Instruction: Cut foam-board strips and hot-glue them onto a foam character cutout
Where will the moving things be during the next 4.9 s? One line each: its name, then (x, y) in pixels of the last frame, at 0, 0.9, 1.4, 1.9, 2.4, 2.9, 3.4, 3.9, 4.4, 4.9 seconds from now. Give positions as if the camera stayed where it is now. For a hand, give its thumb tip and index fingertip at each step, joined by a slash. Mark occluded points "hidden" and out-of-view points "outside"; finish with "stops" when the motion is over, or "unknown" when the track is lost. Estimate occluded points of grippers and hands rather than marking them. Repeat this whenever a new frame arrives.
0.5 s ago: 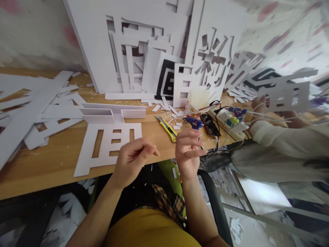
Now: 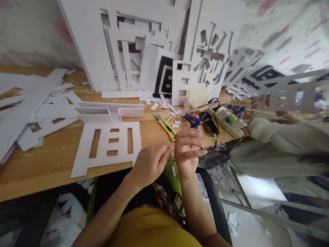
left hand: (170, 149)/(168, 160) (167, 149)/(167, 157) (170, 153)/(166, 151) (168, 157)/(172, 162) (151, 141)/(154, 146) (123, 120)/(121, 121) (133, 123)/(127, 122) (126, 131)/(125, 124) (118, 145)/(121, 134) (123, 146)/(131, 133)
right hand: (191, 132)/(199, 133) (193, 133)/(198, 132) (200, 132)/(200, 130) (212, 138)/(210, 141) (217, 134)/(207, 144) (221, 134)/(196, 136) (155, 153)/(158, 132) (153, 137)/(150, 142) (134, 158)/(133, 155) (153, 141)/(155, 142)

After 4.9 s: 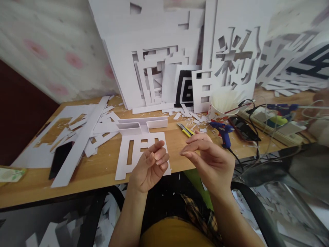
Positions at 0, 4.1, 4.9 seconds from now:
long white foam-board strip: (85, 135) (69, 117) (166, 121)
white foam character cutout with raised walls: (142, 145) (137, 145) (128, 150)
left hand: (159, 155)/(162, 144) (67, 153)/(46, 151) (131, 141)/(134, 132)
right hand: (182, 151)/(184, 152) (155, 161)/(150, 160) (177, 148)/(174, 146)

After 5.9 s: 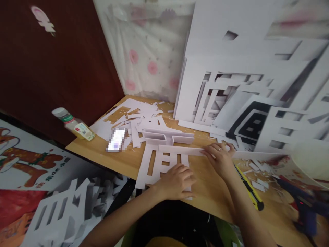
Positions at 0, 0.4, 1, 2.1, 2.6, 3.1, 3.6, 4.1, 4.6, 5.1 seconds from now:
long white foam-board strip: (216, 152) (217, 149) (217, 144) (208, 146) (208, 147) (210, 147) (210, 150) (216, 158) (202, 157) (203, 150)
yellow utility knife: (249, 187) (249, 187) (249, 187) (249, 187) (244, 171) (258, 195) (251, 205) (242, 192) (216, 158) (217, 148)
white foam character cutout with raised walls: (164, 160) (161, 159) (156, 156) (156, 159) stops
left hand: (196, 197)/(194, 182) (188, 173)/(187, 163) (179, 167)/(182, 161) (169, 140)/(171, 140) (167, 142)/(171, 142) (166, 142)/(171, 143) (169, 141)/(170, 145) (167, 144)/(170, 143) (155, 155)/(154, 155) (157, 146)/(158, 149)
right hand: (204, 149)/(203, 150) (208, 146)/(207, 147) (203, 141)/(200, 140) (204, 144)/(201, 144) (238, 162)/(241, 161) (248, 196)/(253, 204) (240, 209)/(244, 207) (223, 193)/(227, 183) (209, 159)/(208, 157) (214, 150)/(215, 147)

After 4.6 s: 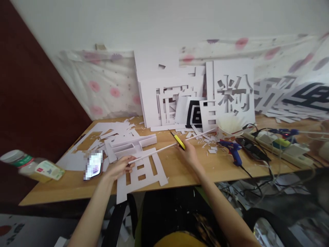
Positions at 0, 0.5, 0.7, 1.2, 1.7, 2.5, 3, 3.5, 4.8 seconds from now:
long white foam-board strip: (172, 145) (172, 141) (171, 141) (172, 139) (172, 139) (172, 139) (171, 140) (171, 139) (168, 139)
yellow utility knife: (179, 141) (180, 136) (181, 134) (181, 133) (183, 133) (183, 134) (183, 135) (169, 157) (162, 156)
left hand: (137, 159)/(136, 160) (137, 152)/(139, 155) (141, 150)/(142, 155) (142, 149)/(143, 154) (143, 151)/(143, 153) (143, 148)/(145, 142) (140, 147)/(148, 145) (146, 146)/(148, 145) (144, 146)/(149, 145)
right hand: (177, 145)/(177, 145) (179, 139)/(180, 137) (181, 138)/(182, 136) (180, 137)/(181, 136) (182, 136)/(183, 136) (181, 136)/(182, 135) (181, 137)/(181, 134) (167, 164)/(167, 150) (162, 162)/(160, 151)

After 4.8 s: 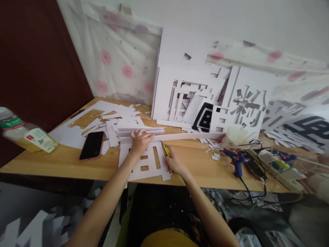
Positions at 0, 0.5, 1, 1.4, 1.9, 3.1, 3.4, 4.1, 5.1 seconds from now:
long white foam-board strip: (177, 137) (178, 136) (178, 136) (177, 137) (188, 135) (210, 68) (216, 65) (245, 49) (242, 54)
yellow utility knife: (166, 151) (166, 151) (166, 150) (187, 133) (206, 145) (237, 101) (211, 111) stops
left hand: (150, 137)/(155, 137) (150, 138)/(155, 138) (150, 137)/(155, 138) (149, 137)/(155, 138) (158, 131)/(157, 135) (209, 106)/(202, 111) (213, 107)/(200, 113) (214, 105)/(202, 112) (208, 107)/(200, 111)
right hand: (166, 158)/(165, 146) (166, 158)/(164, 145) (166, 156)/(165, 144) (182, 140)/(187, 125) (200, 141)/(197, 150) (233, 96)/(221, 99) (210, 108)/(200, 104) stops

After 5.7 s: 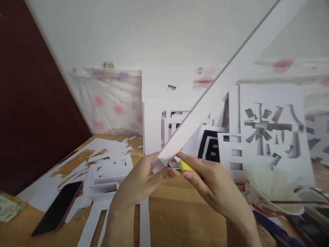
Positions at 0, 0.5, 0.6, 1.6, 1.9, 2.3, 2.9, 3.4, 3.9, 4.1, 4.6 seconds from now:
long white foam-board strip: (221, 88) (216, 85) (216, 85) (204, 88) (208, 89) (197, 90) (191, 90) (181, 87) (204, 112) (204, 137) (217, 124)
yellow utility knife: (186, 167) (183, 164) (183, 164) (182, 160) (183, 160) (183, 160) (182, 162) (183, 161) (220, 145) (224, 146) (232, 147)
left hand: (182, 168)/(178, 160) (178, 166)/(178, 155) (178, 166)/(177, 156) (177, 161)/(166, 170) (177, 162)/(167, 168) (179, 161)/(164, 172) (172, 163)/(162, 170) (166, 162)/(159, 167) (188, 170)/(183, 174) (205, 180)/(198, 181) (201, 163)/(201, 172)
right hand: (182, 170)/(173, 153) (179, 168)/(172, 152) (178, 167)/(172, 152) (179, 163)/(173, 149) (178, 163)/(172, 150) (178, 164)/(173, 149) (178, 164)/(173, 150) (178, 161)/(173, 152) (208, 140)/(200, 146) (201, 139)/(206, 153) (207, 139)/(215, 152)

